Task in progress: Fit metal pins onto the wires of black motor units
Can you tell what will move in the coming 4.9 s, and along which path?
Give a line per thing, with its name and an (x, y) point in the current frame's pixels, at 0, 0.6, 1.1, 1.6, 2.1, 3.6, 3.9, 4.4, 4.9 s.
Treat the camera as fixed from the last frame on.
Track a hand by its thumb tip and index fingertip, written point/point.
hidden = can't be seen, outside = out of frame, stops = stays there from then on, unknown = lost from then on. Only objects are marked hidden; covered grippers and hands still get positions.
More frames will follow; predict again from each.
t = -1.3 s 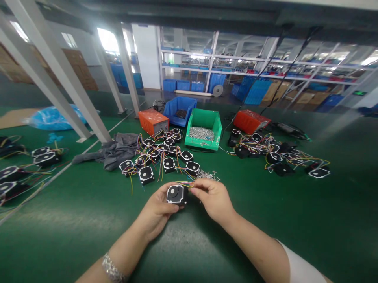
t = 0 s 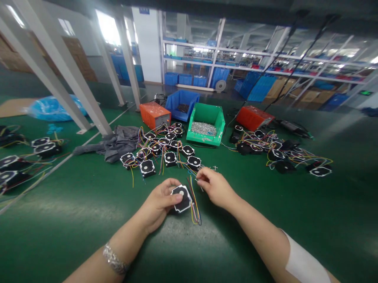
black motor unit with colored wires: (181, 199) (182, 204) (153, 176) (165, 190) (164, 195) (171, 202) (173, 202) (157, 190) (170, 182)
left hand: (184, 196)/(182, 184) (185, 199)/(184, 189) (154, 170)/(156, 169) (170, 183)/(171, 179) (171, 188)/(172, 183) (179, 196)/(177, 191) (179, 196)/(176, 191) (164, 181)/(160, 181) (169, 180)/(168, 175)
right hand: (199, 183)/(196, 181) (192, 188)/(187, 190) (179, 199)/(176, 194) (183, 193)/(182, 197) (195, 195)/(196, 192) (188, 188)/(182, 188) (185, 190)/(178, 191) (178, 195)/(172, 184) (187, 180)/(181, 176)

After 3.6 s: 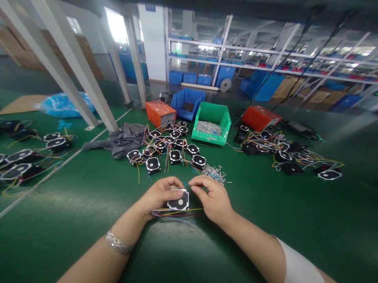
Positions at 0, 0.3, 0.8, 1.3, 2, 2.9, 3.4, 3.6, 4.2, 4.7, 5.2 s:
black motor unit with colored wires: (178, 200) (180, 200) (164, 187) (176, 179) (166, 163) stops
black motor unit with colored wires: (250, 148) (250, 148) (250, 148) (250, 148) hidden (231, 160) (185, 192) (190, 196) (189, 195) (181, 184) (181, 184)
left hand: (185, 194)/(184, 189) (185, 194)/(182, 189) (170, 179)/(166, 179) (175, 178)/(173, 173) (184, 194)/(186, 182) (189, 187)/(190, 178) (187, 184)/(191, 183) (188, 184)/(194, 186) (187, 184)/(198, 187) (182, 179)/(186, 180) (189, 188)/(187, 179)
right hand: (194, 187)/(188, 187) (191, 188)/(184, 189) (184, 193)/(177, 182) (192, 178)/(186, 175) (236, 153)/(234, 151) (229, 169)/(228, 161) (234, 160)/(231, 155) (235, 163)/(233, 163) (192, 192)/(192, 198) (222, 200)/(223, 201) (222, 207)/(218, 209)

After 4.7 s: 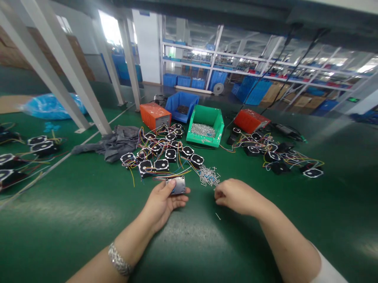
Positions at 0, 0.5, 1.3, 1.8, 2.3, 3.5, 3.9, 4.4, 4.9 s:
black motor unit with colored wires: (177, 186) (177, 185) (185, 187) (185, 188) (180, 185) (187, 190) (187, 187) (190, 197) (192, 204)
left hand: (178, 180)/(182, 181) (185, 189)/(183, 180) (184, 189)/(186, 179) (189, 197)/(188, 185) (181, 184)/(177, 175) (186, 190)/(182, 178) (183, 186)/(182, 179) (188, 195)/(184, 185) (189, 201)/(186, 191)
right hand: (217, 200)/(217, 201) (217, 206)/(213, 209) (202, 180)/(198, 178) (197, 190)/(196, 192) (222, 179)/(221, 179) (196, 189)/(198, 186) (221, 186)/(218, 186) (216, 188)/(212, 192) (197, 187)/(194, 187)

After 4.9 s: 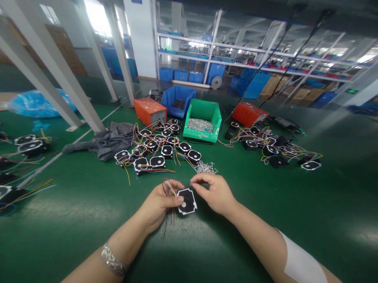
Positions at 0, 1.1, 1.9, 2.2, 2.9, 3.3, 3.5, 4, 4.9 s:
black motor unit with colored wires: (187, 202) (181, 200) (186, 214) (183, 209) (181, 198) (181, 192) (180, 190) (184, 162) (184, 162)
black motor unit with colored wires: (250, 145) (250, 145) (250, 145) (250, 145) (250, 145) hidden hidden hidden (181, 193)
left hand: (185, 198)/(182, 188) (183, 189)/(184, 185) (191, 205)/(186, 199) (188, 197)/(183, 195) (181, 187)/(175, 193) (191, 209)/(185, 213) (192, 209)/(187, 211) (188, 201)/(194, 181) (184, 186)/(188, 185)
right hand: (194, 184)/(190, 184) (200, 192)/(198, 195) (188, 194)/(184, 198) (188, 195)/(176, 197) (205, 173)/(200, 169) (254, 145)/(256, 142) (244, 147)/(257, 142) (246, 152)/(255, 148) (212, 172)/(213, 175)

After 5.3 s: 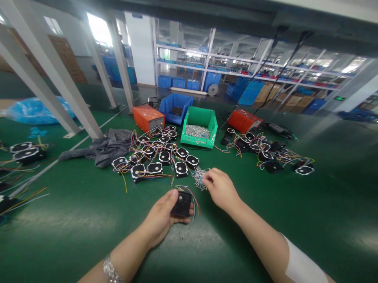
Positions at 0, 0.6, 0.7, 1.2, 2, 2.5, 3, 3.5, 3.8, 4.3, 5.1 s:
black motor unit with colored wires: (181, 204) (175, 199) (174, 199) (179, 201) (168, 193) (176, 195) (176, 194) (175, 192) stops
left hand: (178, 190)/(186, 193) (176, 187)/(182, 193) (174, 186)/(182, 192) (182, 192)/(185, 195) (168, 184)/(172, 187) (179, 200)/(173, 180) (179, 199)/(174, 182) (179, 197)/(171, 182) (179, 198)/(172, 183) (180, 197)/(173, 184) (177, 192)/(168, 178)
right hand: (203, 180)/(205, 184) (207, 178)/(202, 178) (211, 182)/(208, 181) (205, 186)/(202, 183) (204, 181)/(203, 182) (194, 187)/(196, 185) (190, 193)/(186, 193) (189, 191)/(189, 192) (192, 193)/(190, 198) (189, 189)/(185, 192) (188, 189)/(181, 187)

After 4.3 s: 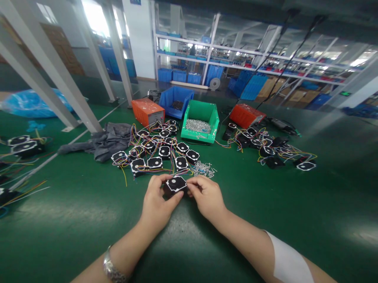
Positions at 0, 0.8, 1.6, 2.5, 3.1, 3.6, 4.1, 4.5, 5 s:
black motor unit with colored wires: (175, 186) (174, 184) (175, 189) (180, 193) (180, 193) (183, 198) (184, 204) (184, 206) (178, 197)
left hand: (180, 191)/(173, 178) (177, 186)/(168, 173) (177, 189)/(176, 178) (183, 192)/(182, 180) (182, 191)/(181, 181) (184, 194)/(184, 184) (187, 201)/(186, 190) (186, 200)/(182, 191) (179, 190)/(175, 189)
right hand: (189, 184)/(185, 186) (189, 184)/(182, 182) (191, 183)/(190, 180) (195, 183)/(190, 183) (192, 187)/(184, 185) (206, 171)/(200, 170) (190, 187)/(189, 190) (191, 190)/(188, 194) (197, 180)/(189, 177)

